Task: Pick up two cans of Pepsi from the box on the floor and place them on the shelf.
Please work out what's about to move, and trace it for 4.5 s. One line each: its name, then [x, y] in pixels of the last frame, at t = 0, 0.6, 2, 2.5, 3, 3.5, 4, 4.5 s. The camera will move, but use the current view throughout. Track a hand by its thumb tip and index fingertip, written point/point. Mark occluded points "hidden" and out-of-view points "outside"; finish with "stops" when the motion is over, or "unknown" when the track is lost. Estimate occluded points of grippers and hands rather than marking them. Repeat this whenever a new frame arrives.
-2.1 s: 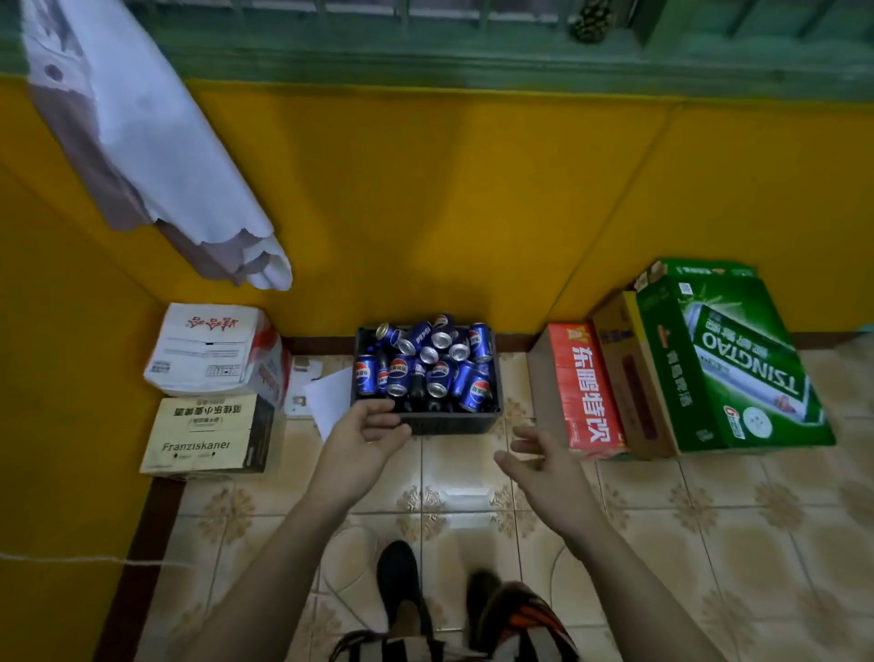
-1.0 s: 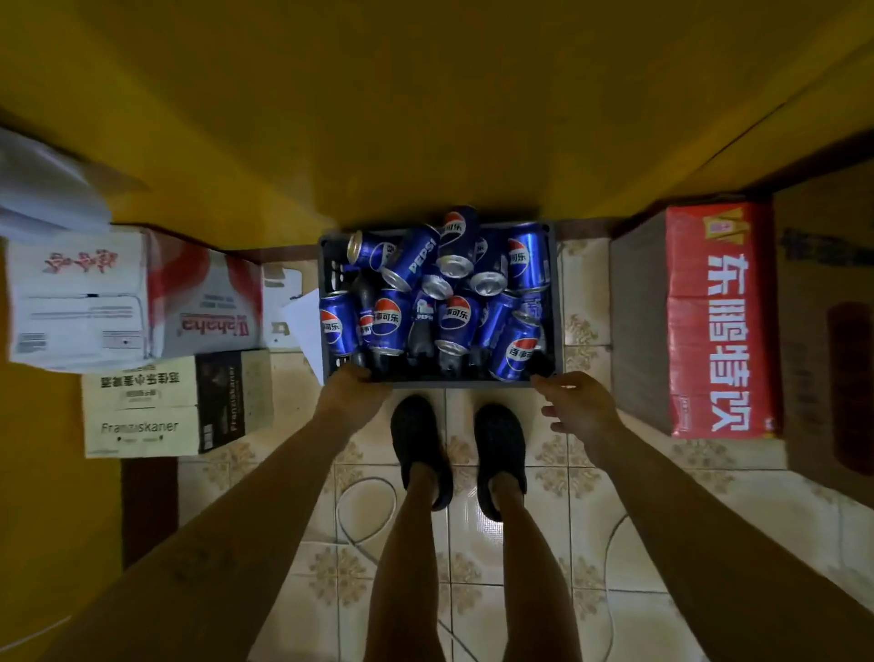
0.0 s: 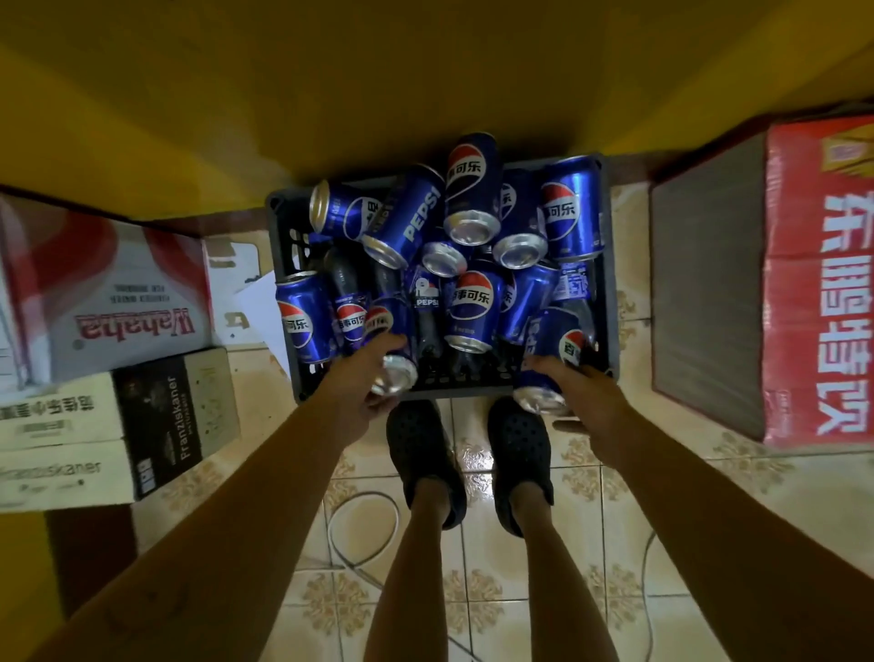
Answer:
blue Pepsi can: [389, 344] [575, 298] hidden hidden hidden hidden hidden hidden
blue Pepsi can: [552, 358] outside hidden hidden hidden hidden hidden hidden
left hand: [407, 341]/[391, 350] [788, 475]/[522, 305] unknown
right hand: [530, 361]/[543, 360] outside/[863, 273] unknown

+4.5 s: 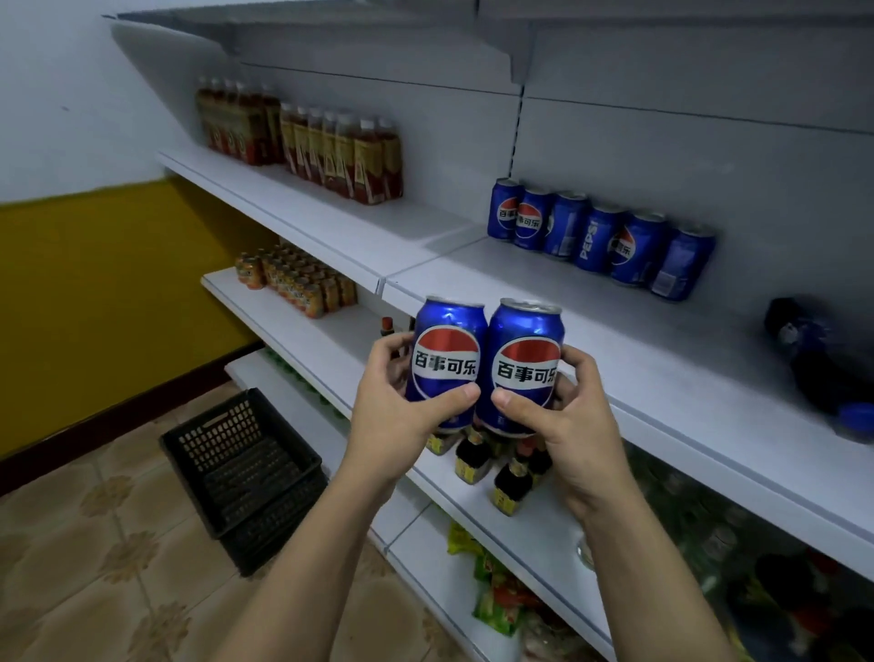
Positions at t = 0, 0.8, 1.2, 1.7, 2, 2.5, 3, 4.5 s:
blue Pepsi can: [447, 363] [463, 247] [467, 221] [483, 212] [483, 209] [478, 208] [478, 208] hidden
blue Pepsi can: [522, 367] [506, 262] [502, 235] [518, 227] [518, 226] [509, 221] [509, 221] hidden
left hand: [479, 387]/[427, 328] [469, 276]/[461, 232] [469, 249]/[470, 214] [481, 239]/[487, 206] [483, 234]/[488, 205] [476, 214]/[468, 183] [534, 293]/[546, 261] unknown
right hand: [493, 390]/[538, 337] [475, 279]/[514, 246] [473, 255]/[507, 224] [489, 242]/[528, 221] [485, 240]/[525, 223] [495, 219]/[538, 217] [555, 312]/[608, 310] unknown

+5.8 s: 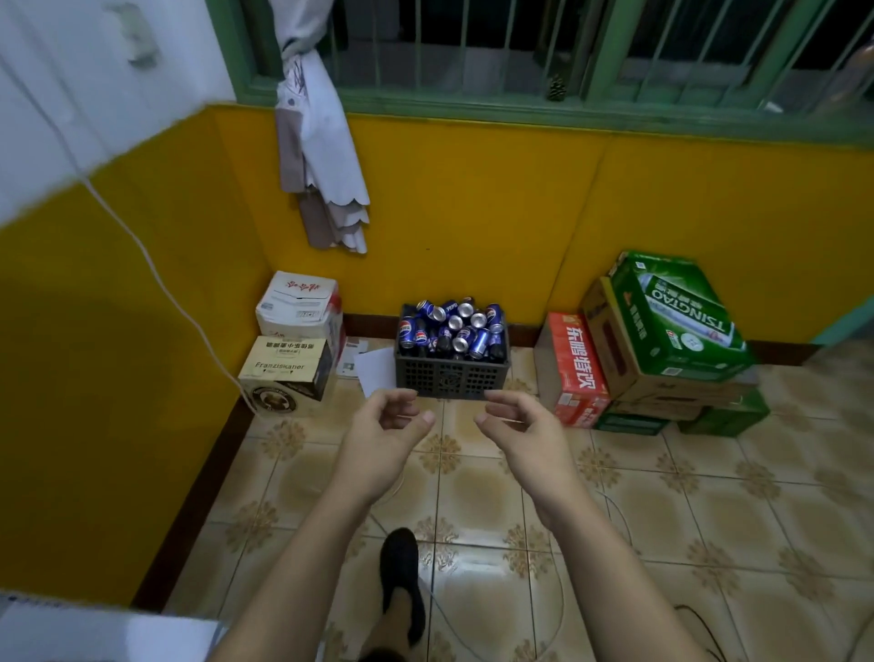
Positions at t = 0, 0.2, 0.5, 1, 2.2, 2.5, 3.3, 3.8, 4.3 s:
blue Pepsi can: [406, 333] [406, 333] [406, 333] [406, 333] [406, 333] [408, 333] [424, 305] [435, 204] [462, 145]
blue Pepsi can: [463, 340] [463, 340] [463, 340] [463, 340] [463, 340] [465, 338] [454, 310] [458, 202] [492, 138]
left hand: [431, 406]/[419, 386] [426, 328]/[418, 317] [419, 280]/[412, 274] [422, 247]/[417, 245] [416, 323]/[404, 323] [419, 329]/[400, 330] [433, 297]/[418, 303] [438, 194]/[437, 202] [469, 135]/[463, 145]
right hand: [477, 404]/[482, 383] [471, 335]/[475, 322] [457, 285]/[460, 279] [451, 255]/[453, 256] [458, 325]/[465, 332] [454, 333]/[469, 340] [448, 304]/[459, 310] [448, 196]/[458, 201] [484, 134]/[488, 138]

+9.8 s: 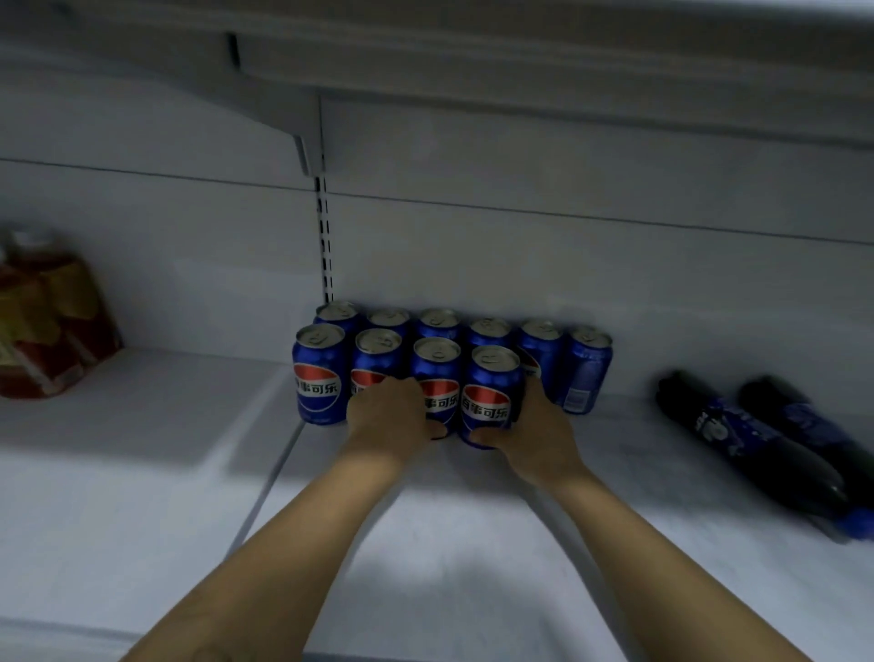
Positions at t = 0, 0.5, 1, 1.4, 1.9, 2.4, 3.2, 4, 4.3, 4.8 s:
left hand: [442, 420]/[410, 406] [440, 439]/[423, 408] [567, 510]/[556, 461] outside unknown
right hand: [467, 432]/[499, 372] [472, 422]/[513, 385] [607, 499]/[625, 463] outside unknown

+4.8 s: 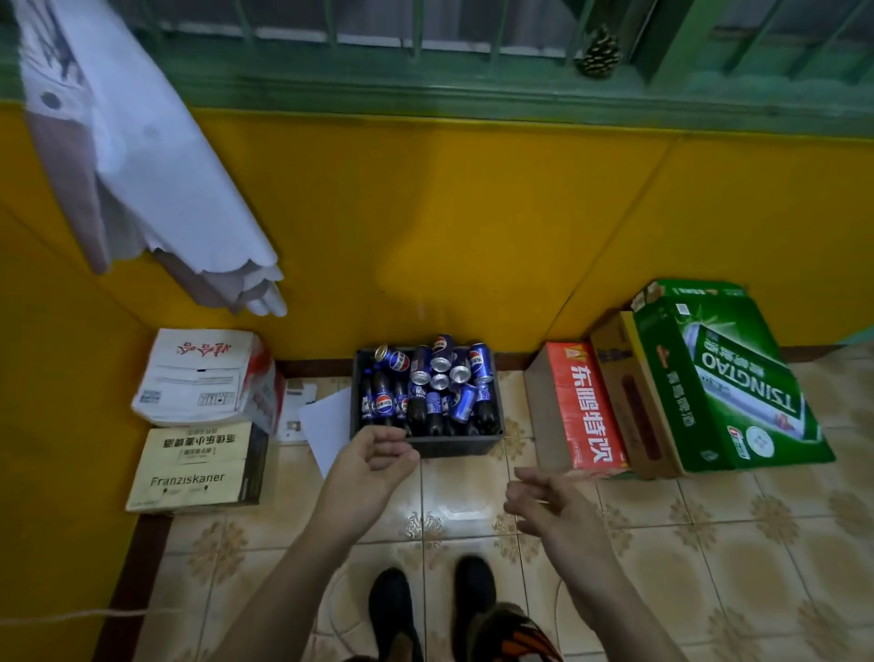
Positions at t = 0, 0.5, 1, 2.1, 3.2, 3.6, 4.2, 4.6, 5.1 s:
blue Pepsi can: [421, 364] [421, 364] [421, 364] [418, 373] [375, 290] [358, 235] [406, 244] [387, 369] hidden
blue Pepsi can: [441, 354] [441, 354] [441, 354] [440, 350] [414, 280] [408, 221] [467, 197] [437, 298] hidden
left hand: [417, 450]/[410, 433] [447, 360]/[438, 359] [432, 368]/[427, 370] [418, 371]/[412, 376] [383, 273]/[387, 284] [377, 223]/[375, 225] [444, 235]/[403, 231] [466, 355]/[377, 361] unknown
right hand: [511, 489]/[513, 472] [503, 352]/[503, 351] [472, 347]/[476, 352] [426, 354]/[447, 355] [403, 295]/[404, 284] [399, 231]/[396, 224] [475, 208]/[440, 203] [448, 334]/[396, 317] unknown

